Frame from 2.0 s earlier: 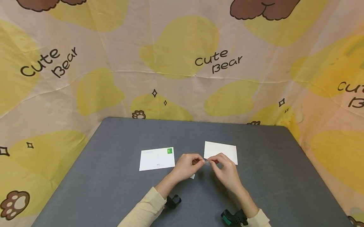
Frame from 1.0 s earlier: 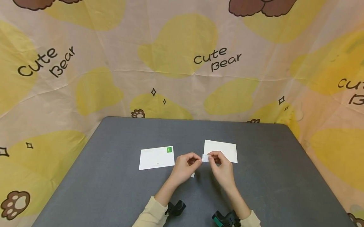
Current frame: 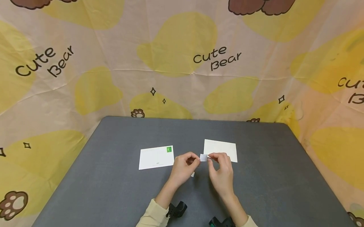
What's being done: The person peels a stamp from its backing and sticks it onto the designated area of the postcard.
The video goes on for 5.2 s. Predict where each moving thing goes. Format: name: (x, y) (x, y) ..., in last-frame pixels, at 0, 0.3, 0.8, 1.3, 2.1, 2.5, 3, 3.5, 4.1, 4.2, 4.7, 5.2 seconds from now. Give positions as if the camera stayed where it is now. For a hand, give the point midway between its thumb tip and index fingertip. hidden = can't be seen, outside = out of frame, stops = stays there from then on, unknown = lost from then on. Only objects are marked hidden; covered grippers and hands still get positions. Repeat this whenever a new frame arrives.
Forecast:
green postage stamp: (204, 158) (202, 156) (200, 158) (201, 159) (201, 160) (201, 160) (201, 158) (200, 158) (199, 157) (198, 157) stops
small white stamp backing paper: (204, 158) (202, 156) (200, 158) (201, 159) (202, 160) (202, 159) (203, 157) (205, 158) (207, 158) (207, 158) (207, 162) (207, 166)
left hand: (198, 161) (197, 161) (197, 161) (198, 162) (198, 162) (198, 162) (196, 162) (196, 162) (193, 160) stops
right hand: (208, 159) (203, 161) (200, 162) (201, 162) (202, 161) (202, 161) (206, 161) (208, 160) (211, 160) (211, 160) (210, 164) (210, 168)

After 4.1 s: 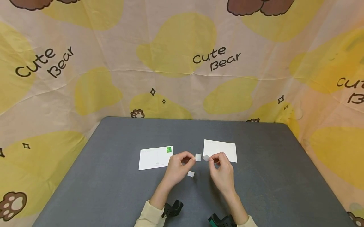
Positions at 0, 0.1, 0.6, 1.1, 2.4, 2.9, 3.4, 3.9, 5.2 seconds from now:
green postage stamp: (198, 157) (198, 157) (196, 155) (196, 155) (196, 156) (196, 157) (197, 158) (198, 159) (203, 164)
small white stamp backing paper: (206, 158) (207, 158) (206, 162) (206, 167) (206, 171) stops
left hand: (193, 161) (192, 160) (190, 160) (190, 159) (191, 160) (191, 161) (191, 161) (192, 163) (197, 166)
right hand: (211, 160) (211, 161) (210, 164) (210, 168) (208, 172) (209, 170) (208, 167) (206, 161) (204, 164)

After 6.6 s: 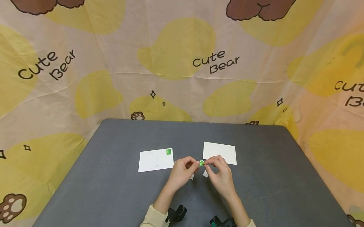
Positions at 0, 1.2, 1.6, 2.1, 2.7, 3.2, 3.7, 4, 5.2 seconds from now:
green postage stamp: (202, 163) (201, 165) (202, 166) (203, 167) (209, 167) (212, 167) (215, 168) stops
left hand: (197, 165) (196, 165) (197, 167) (198, 169) (199, 167) (201, 164) (204, 157) (206, 155) unknown
right hand: (203, 166) (205, 166) (204, 167) (206, 168) (212, 166) (215, 166) (218, 167) stops

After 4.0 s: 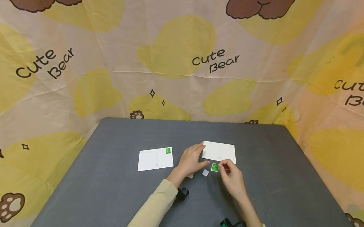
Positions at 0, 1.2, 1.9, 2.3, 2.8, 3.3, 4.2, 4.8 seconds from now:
green postage stamp: (215, 168) (216, 168) (216, 167) (220, 165) (227, 159) (228, 154) (231, 149) (232, 147)
right hand: (218, 167) (219, 168) (219, 166) (223, 164) (230, 159) (231, 154) (234, 148) (234, 147)

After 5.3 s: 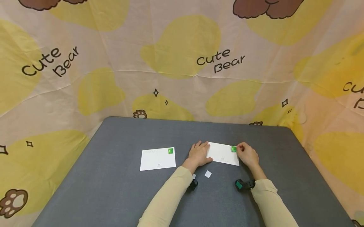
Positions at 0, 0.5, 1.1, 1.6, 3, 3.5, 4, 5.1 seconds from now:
right hand: (237, 148) (237, 149) (237, 149) (237, 149) (237, 148) (237, 147) (234, 151) (229, 155)

